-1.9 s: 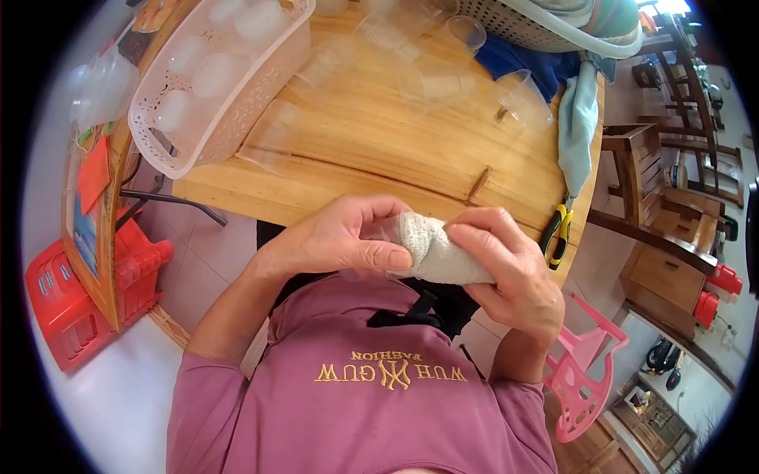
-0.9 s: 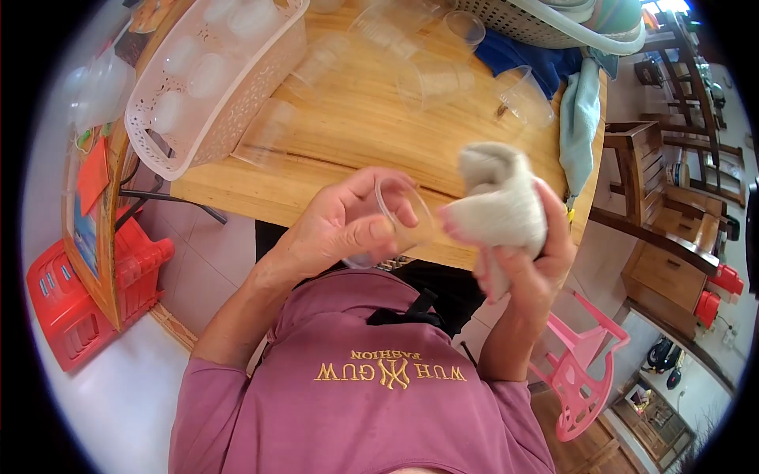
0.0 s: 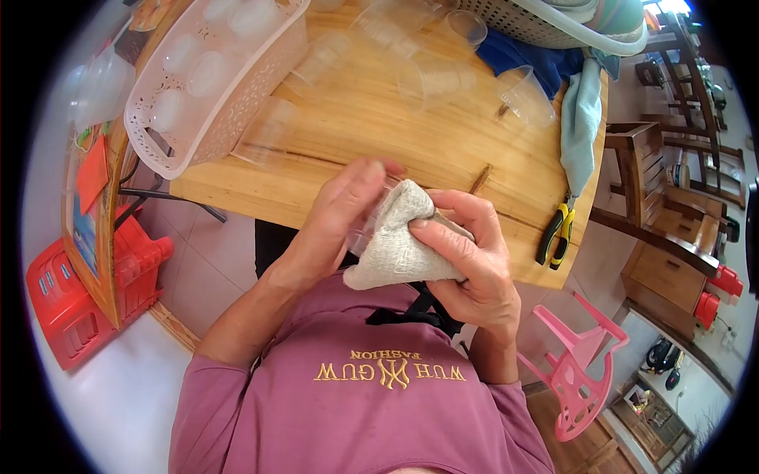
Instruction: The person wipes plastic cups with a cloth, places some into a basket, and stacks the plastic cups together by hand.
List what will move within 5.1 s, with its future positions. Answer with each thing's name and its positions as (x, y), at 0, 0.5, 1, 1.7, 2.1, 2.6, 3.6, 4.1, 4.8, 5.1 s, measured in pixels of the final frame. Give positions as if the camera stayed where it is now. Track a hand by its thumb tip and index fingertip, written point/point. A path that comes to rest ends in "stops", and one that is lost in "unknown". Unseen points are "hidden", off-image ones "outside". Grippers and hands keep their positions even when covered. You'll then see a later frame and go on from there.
white cloth with pink edging: (401, 245) (425, 244) (420, 249) (432, 250) (434, 239) (419, 258) (450, 230) (453, 219) (463, 202) (465, 202)
clear plastic cup: (379, 219) (379, 220) (381, 223) (370, 218) (389, 216) (378, 232) (376, 196) (387, 198) (120, 102) (132, 45)
left hand: (361, 162)/(397, 168) (375, 170)/(415, 182) (378, 169)/(408, 171) (323, 152)/(391, 159) (357, 168)/(400, 162) (391, 218)/(403, 184) (333, 205)/(356, 129) (391, 261)/(374, 177) (159, 121)/(132, 82) (156, 65)/(135, 48)
right hand: (432, 265)/(413, 225) (453, 257)/(438, 220) (444, 263)/(424, 237) (456, 260)/(444, 230) (459, 251)/(443, 216) (435, 265)/(417, 238) (462, 243)/(451, 203) (466, 238)/(461, 195) (473, 221)/(474, 182) (471, 219)/(475, 183)

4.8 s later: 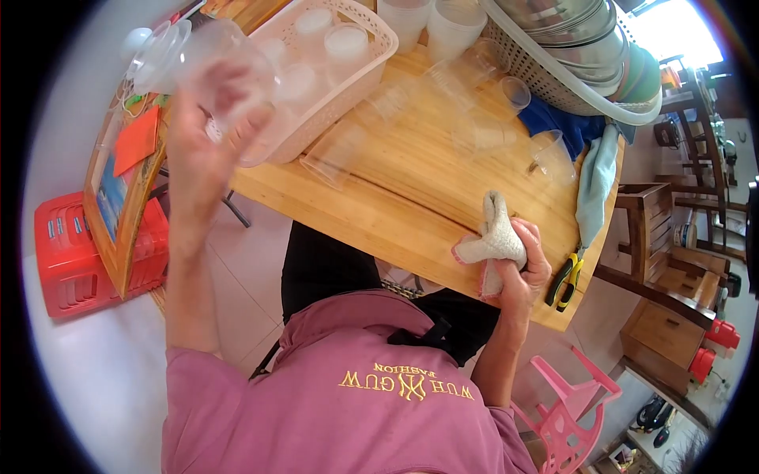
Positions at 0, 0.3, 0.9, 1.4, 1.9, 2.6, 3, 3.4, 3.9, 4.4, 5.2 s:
white cloth with pink edging: (495, 241) (496, 240) (492, 239) (491, 239) (491, 237) (482, 242) (464, 231) (479, 226) (485, 225) (487, 224) (432, 277)
clear plastic cup: (228, 77) (233, 28) (251, 35) (250, 35) hidden hidden hidden hidden hidden hidden hidden
clear plastic cup: (336, 152) (336, 152) (336, 152) (336, 152) (336, 152) (336, 155) (347, 161) (383, 196) (432, 243) (423, 249) (412, 274)
left hand: (269, 110)/(238, 64) (257, 57)/(231, 32) (239, 46)/(226, 21) (216, 47)/(233, 19) (224, 74)/(236, 44) (326, 166)/(329, 183) (333, 184)/(342, 194) (368, 229)/(375, 224) (419, 252)/(416, 244) (442, 278)/(425, 194) (425, 318)/(445, 229)
right hand: (500, 258)/(506, 224) (498, 256)/(506, 226) (494, 254)/(505, 224) (494, 253)/(504, 225) (494, 255)/(503, 225) (494, 261)/(502, 229) (459, 257)/(485, 215) (476, 245)/(497, 213) (477, 236)/(507, 203) (481, 228)/(497, 200) (453, 297)/(444, 275)

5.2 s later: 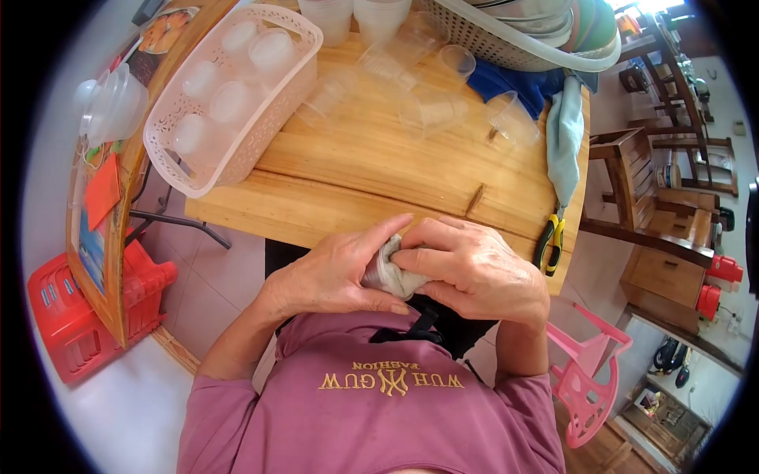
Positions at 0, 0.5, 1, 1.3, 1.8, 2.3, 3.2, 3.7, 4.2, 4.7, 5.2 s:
white cloth with pink edging: (397, 270) (407, 266) (399, 269) (416, 254) (413, 249) (409, 245) (390, 254) (407, 243) (422, 224) (479, 202) (474, 201)
clear plastic cup: (382, 268) (396, 261) (397, 265) (395, 250) (394, 246) (400, 243) (370, 208) (368, 201) (356, 216) (345, 209) (299, 136)
left hand: (401, 312)/(405, 216) (409, 312)/(415, 203) (422, 308)/(426, 223) (421, 292)/(420, 208) (421, 296)/(422, 206) (424, 293)/(428, 211) (336, 163)/(391, 157) (332, 156)/(367, 148) (335, 176)/(379, 164) (327, 189)/(358, 150) (289, 185)/(289, 94)
right hand: (424, 286)/(409, 265) (431, 284)/(412, 253) (425, 278)/(409, 256) (437, 276)/(423, 240) (431, 276)/(418, 234) (417, 261)/(414, 222) (411, 268)/(406, 234) (408, 258)/(420, 212) (433, 236)/(441, 195) (482, 202)/(494, 179) (479, 201)/(491, 178)

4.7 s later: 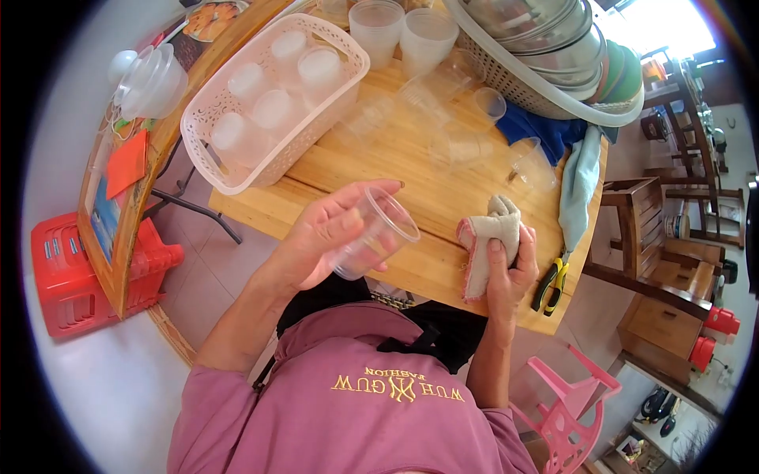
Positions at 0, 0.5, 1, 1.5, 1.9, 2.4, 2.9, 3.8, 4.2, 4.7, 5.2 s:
white cloth with pink edging: (491, 239) (487, 239) (487, 237) (486, 236) (485, 234) (487, 236) (489, 238) (445, 251) (462, 262) (421, 259) (433, 258)
clear plastic cup: (375, 233) (347, 169) (259, 11) (273, 23) hidden hidden hidden hidden hidden hidden hidden
clear plastic cup: (369, 115) (369, 115) (369, 115) (369, 115) (369, 115) (369, 115) (376, 166) (407, 224) (397, 217) (396, 251) (401, 245)
left hand: (363, 214)/(390, 178) (337, 209)/(339, 120) (262, 20)/outside (283, 18)/(259, 3) outside (372, 184)/(369, 150) (367, 214)/(365, 187) (390, 217)/(389, 206) (386, 225)/(387, 190) (388, 218)/(402, 212) (399, 230)/(406, 220)
right hand: (494, 240)/(508, 220) (491, 239)/(506, 219) (491, 240)/(505, 219) (491, 239)/(504, 219) (491, 239)/(503, 218) (489, 239)/(502, 218) (492, 241)/(507, 221) (454, 242)/(452, 211) (468, 264)/(474, 232) (432, 276)/(425, 249) (431, 267)/(445, 234)

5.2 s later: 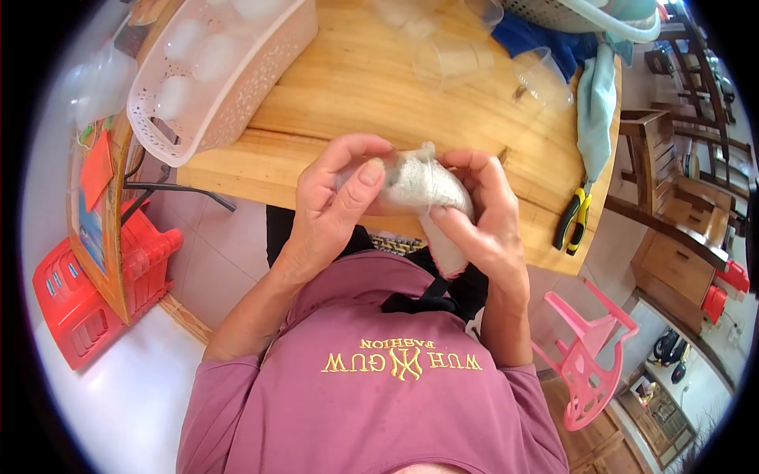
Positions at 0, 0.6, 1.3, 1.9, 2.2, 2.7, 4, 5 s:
white cloth with pink edging: (433, 196) (439, 194) (478, 162) (506, 167) (389, 226) (522, 163) (507, 165) (504, 164)
clear plastic cup: (389, 184) (395, 188) (406, 190) (365, 165) (362, 155) (370, 164) (127, 93) hidden
left hand: (379, 166)/(391, 152) (380, 158)/(387, 169) (394, 223)/(397, 164) (396, 195)/(367, 116) (310, 112)/(370, 92) (313, 120)/(388, 104) (127, 80)/(103, 76) (128, 71)/(112, 64)
right hand: (430, 208)/(445, 164) (446, 202)/(451, 180) (470, 178)/(486, 138) (493, 183)/(502, 147) (400, 254)/(397, 197) (517, 165)/(526, 144) (503, 172)/(517, 145) (501, 173)/(516, 145)

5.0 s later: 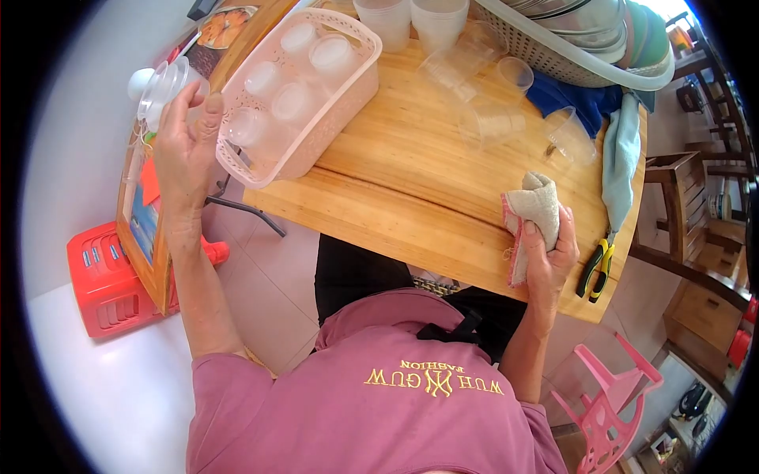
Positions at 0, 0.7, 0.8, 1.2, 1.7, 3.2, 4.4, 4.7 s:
white cloth with pink edging: (531, 216) (534, 215) (533, 214) (533, 213) (531, 213) (538, 215) (504, 207) (491, 233)
clear plastic cup: (493, 124) (493, 124) (493, 124) (493, 124) (493, 124) (494, 132) (451, 213) (430, 211)
left hand: (220, 98)/(199, 85) (435, 237)/(434, 219) (438, 233)/(438, 217) (455, 211)/(452, 208) (456, 206)/(454, 201) (487, 155)/(484, 157) (449, 221)/(444, 201) (464, 232)/(437, 153)
right hand: (528, 224)/(542, 199) (531, 223)/(547, 199) (531, 223)/(548, 199) (527, 223)/(546, 197) (524, 223)/(542, 198) (533, 224)/(551, 201) (506, 215)/(513, 200) (492, 251)/(491, 213)

